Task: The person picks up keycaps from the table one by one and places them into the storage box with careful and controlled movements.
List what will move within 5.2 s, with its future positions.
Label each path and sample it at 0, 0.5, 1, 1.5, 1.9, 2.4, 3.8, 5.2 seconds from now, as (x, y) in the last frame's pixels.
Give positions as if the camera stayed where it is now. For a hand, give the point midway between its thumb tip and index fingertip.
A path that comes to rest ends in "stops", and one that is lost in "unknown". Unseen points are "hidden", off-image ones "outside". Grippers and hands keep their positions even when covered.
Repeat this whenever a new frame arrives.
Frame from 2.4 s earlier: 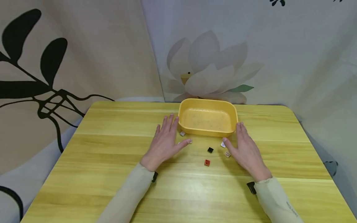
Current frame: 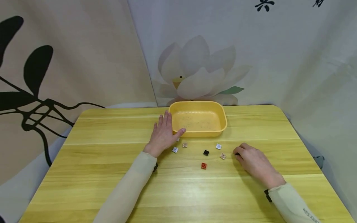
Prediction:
black keycap: (237, 154) (224, 131) (205, 119) (205, 121) (204, 123) stops
pale pink keycap: (223, 156) (223, 156) (223, 156) (223, 156) (223, 156) (223, 156) hidden (223, 143)
right hand: (231, 155) (217, 133) (199, 120) (196, 124) (197, 122) (201, 120) (210, 157) (218, 143)

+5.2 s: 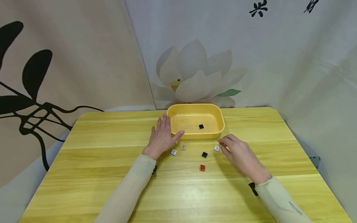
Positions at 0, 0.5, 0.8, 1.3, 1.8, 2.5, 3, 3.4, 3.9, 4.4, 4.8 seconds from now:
pale pink keycap: (221, 144) (214, 126) (212, 121) hidden hidden hidden (207, 127) stops
red keycap: (202, 168) (202, 168) (202, 168) (202, 168) (202, 168) (202, 168) hidden hidden hidden hidden (207, 146)
right hand: (216, 144) (209, 126) (205, 122) (203, 124) (200, 124) (193, 139) (186, 166) (190, 173) (196, 173) (196, 165) (200, 148)

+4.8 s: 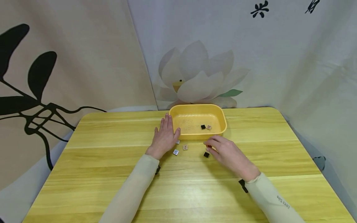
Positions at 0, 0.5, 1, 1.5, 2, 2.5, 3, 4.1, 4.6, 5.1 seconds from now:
red keycap: (209, 146) (211, 128) (208, 122) (207, 126) (205, 131) stops
right hand: (202, 148) (204, 128) (202, 123) (200, 124) (200, 122) (204, 134) (209, 142) (214, 153) unknown

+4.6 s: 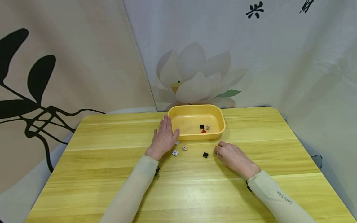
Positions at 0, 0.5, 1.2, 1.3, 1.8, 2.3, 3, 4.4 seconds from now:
white keycap: hidden (216, 148) (212, 132) (211, 130) (201, 123) (197, 123) (195, 131) (195, 131)

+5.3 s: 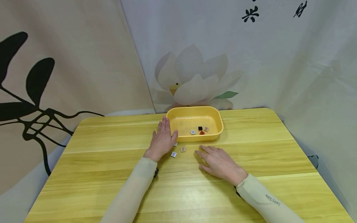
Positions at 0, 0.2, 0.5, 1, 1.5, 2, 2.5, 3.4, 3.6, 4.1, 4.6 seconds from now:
black keycap: hidden hidden (203, 154) (203, 155) (203, 141) (202, 130) (199, 122) (196, 123) (196, 129) stops
right hand: (194, 159) (197, 161) (199, 161) (198, 157) (197, 142) (196, 131) (193, 123) (190, 123) (190, 120) (202, 113) (216, 117)

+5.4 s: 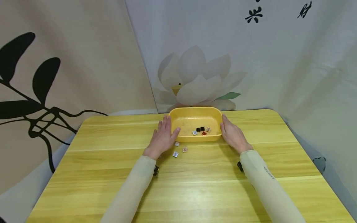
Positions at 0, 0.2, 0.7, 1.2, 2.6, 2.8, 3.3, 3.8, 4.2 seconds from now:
black keycap: hidden hidden (157, 145) (157, 145) (161, 137) (165, 133) (179, 125) (185, 123) (186, 124)
left hand: (170, 122) (166, 120) (156, 126) (158, 139) (161, 138) (165, 134) (179, 126) (184, 123) (185, 125)

